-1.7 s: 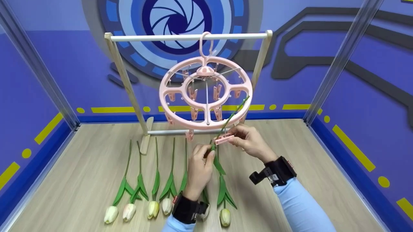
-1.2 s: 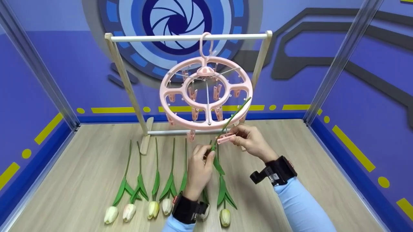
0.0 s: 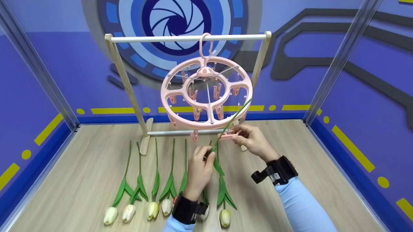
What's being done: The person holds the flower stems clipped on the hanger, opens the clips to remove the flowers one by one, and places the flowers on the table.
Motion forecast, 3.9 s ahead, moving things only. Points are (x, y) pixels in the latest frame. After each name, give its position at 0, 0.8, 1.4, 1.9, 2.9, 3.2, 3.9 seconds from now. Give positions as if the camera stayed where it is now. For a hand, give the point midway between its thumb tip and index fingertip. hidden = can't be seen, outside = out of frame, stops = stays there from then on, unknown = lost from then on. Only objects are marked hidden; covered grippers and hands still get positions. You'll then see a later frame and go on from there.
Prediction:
white tulip with green stem: (215, 147) (218, 148) (223, 151) (228, 155) (237, 168) (238, 170) (237, 176)
left hand: (217, 152) (220, 154) (226, 157) (232, 162) (240, 172) (240, 173) (237, 178)
right hand: (232, 138) (234, 133) (243, 133) (253, 140) (266, 152) (266, 156) (262, 159)

